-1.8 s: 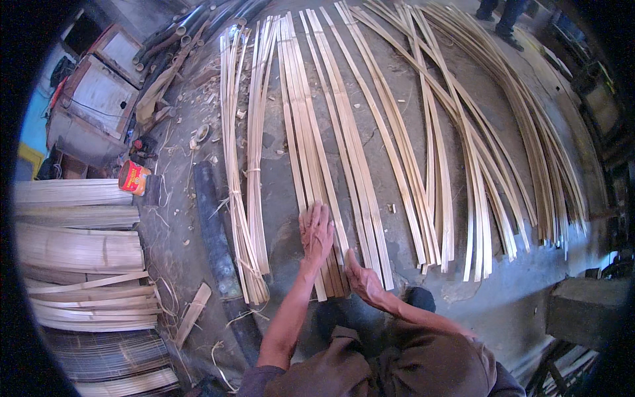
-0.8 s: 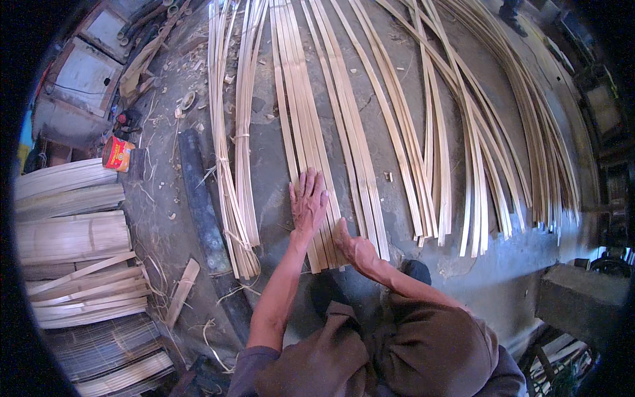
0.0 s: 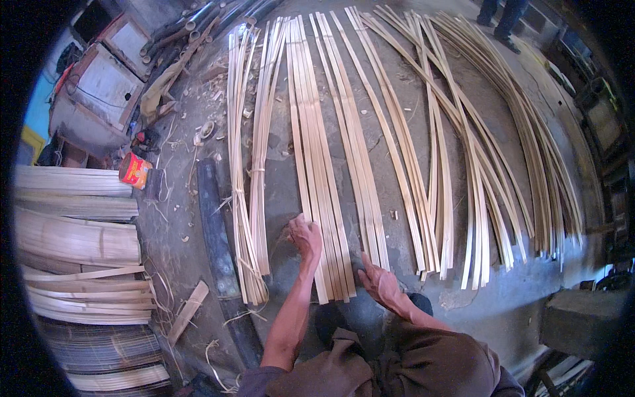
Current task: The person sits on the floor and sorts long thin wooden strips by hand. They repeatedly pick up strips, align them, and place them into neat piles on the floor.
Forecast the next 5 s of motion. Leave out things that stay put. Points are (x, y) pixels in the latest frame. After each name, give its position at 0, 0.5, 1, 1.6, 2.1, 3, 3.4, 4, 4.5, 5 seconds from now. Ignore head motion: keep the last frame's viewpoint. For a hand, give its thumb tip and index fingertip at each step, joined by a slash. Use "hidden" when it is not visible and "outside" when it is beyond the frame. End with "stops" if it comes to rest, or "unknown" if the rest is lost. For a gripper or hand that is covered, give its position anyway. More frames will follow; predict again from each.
long pale bamboo strip: (299, 151) (295, 147) (337, 149) (337, 153) (360, 146) (380, 150) (406, 148) (399, 143) stops
long thin bamboo strip: hidden hidden hidden hidden hidden hidden hidden (413, 147) (411, 141) (373, 150)
left hand: (312, 223)/(302, 215) (302, 213)/(301, 211) (348, 213)/(345, 210) (340, 233)/(331, 214) (368, 232)/(359, 210) (360, 228)/(357, 207) (387, 247)/(382, 223) (387, 249)/(382, 224) (388, 249)/(381, 223) (384, 245)/(376, 221)
right hand: (361, 274)/(366, 252) (362, 276)/(364, 258) (359, 273)/(366, 249) (358, 274)/(367, 252) (381, 261)/(390, 241) (399, 260)/(408, 243) (427, 233)/(434, 218) (430, 241)/(435, 229) (434, 238)/(436, 234) (395, 253)/(398, 240)

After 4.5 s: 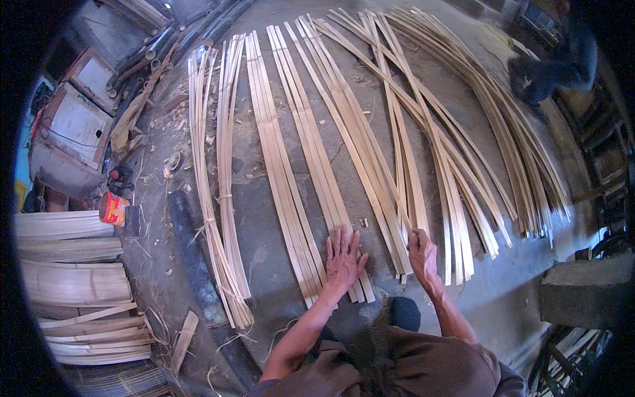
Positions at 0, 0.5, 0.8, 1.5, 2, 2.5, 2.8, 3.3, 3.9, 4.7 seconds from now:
long thin bamboo strip: (373, 144) (337, 160) (333, 162) (306, 160) (306, 162) (305, 160) (308, 166) (304, 160) (293, 166) (276, 166)
left hand: (365, 256)/(354, 231) (360, 252)/(349, 230) (357, 252)/(349, 230) (333, 228)/(322, 220) (333, 237)/(321, 225) (331, 234)/(319, 221) (332, 236)/(316, 223) (330, 239)/(317, 225) (319, 243)/(308, 228) (308, 236)/(301, 230)
right hand: (410, 238)/(412, 234) (372, 259)/(374, 245) (367, 266)/(369, 253) (344, 267)/(345, 254) (341, 280)/(340, 261) (339, 278)/(340, 256) (341, 279)/(341, 256) (341, 282)/(338, 258) (334, 281)/(331, 261) (328, 296)/(325, 272)

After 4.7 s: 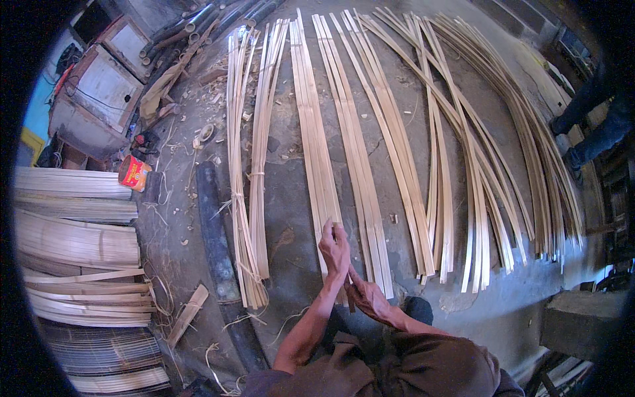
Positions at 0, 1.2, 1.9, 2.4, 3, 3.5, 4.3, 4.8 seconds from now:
long thin bamboo strip: (319, 149) (301, 158) (301, 153) stops
long thin bamboo strip: hidden hidden (417, 154) (419, 149) (386, 151) (369, 146) (344, 152) (333, 148)
left hand: (337, 225)/(330, 218) (313, 229)/(304, 222) (329, 232)/(315, 217) (385, 252)/(380, 228) (386, 252)/(377, 227) (380, 247)/(375, 226) (356, 227)/(344, 213) (347, 226)/(337, 215)
right hand: (348, 287)/(349, 263) (363, 278)/(360, 269) (427, 242)/(431, 232) (435, 237)/(438, 232) (401, 249)/(403, 238) (391, 257)/(395, 243) (362, 267)/(364, 251) (354, 270)/(356, 251)

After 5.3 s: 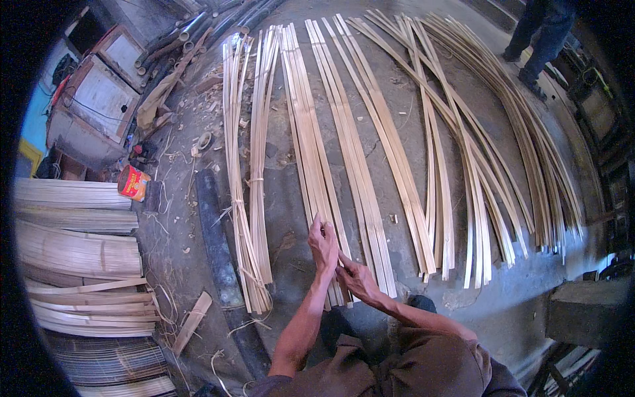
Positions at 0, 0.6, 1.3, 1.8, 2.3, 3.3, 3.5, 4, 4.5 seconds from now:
long thin bamboo strip: (309, 157) (298, 162) (294, 169) (303, 161) stops
few long bamboo strips: (387, 144) (387, 144) (387, 144) (387, 144) (394, 151) (374, 158) (375, 160) (377, 163) (377, 165)
left hand: (326, 224)/(317, 214) (315, 233)/(307, 222) (313, 241)/(303, 229) (335, 244)/(320, 227) (386, 256)/(378, 231) (384, 254)/(377, 231) unknown
right hand: (338, 267)/(338, 248) (336, 281)/(334, 263) (361, 271)/(357, 259) (418, 248)/(421, 236) (412, 256)/(410, 241) (393, 266)/(397, 251) stops

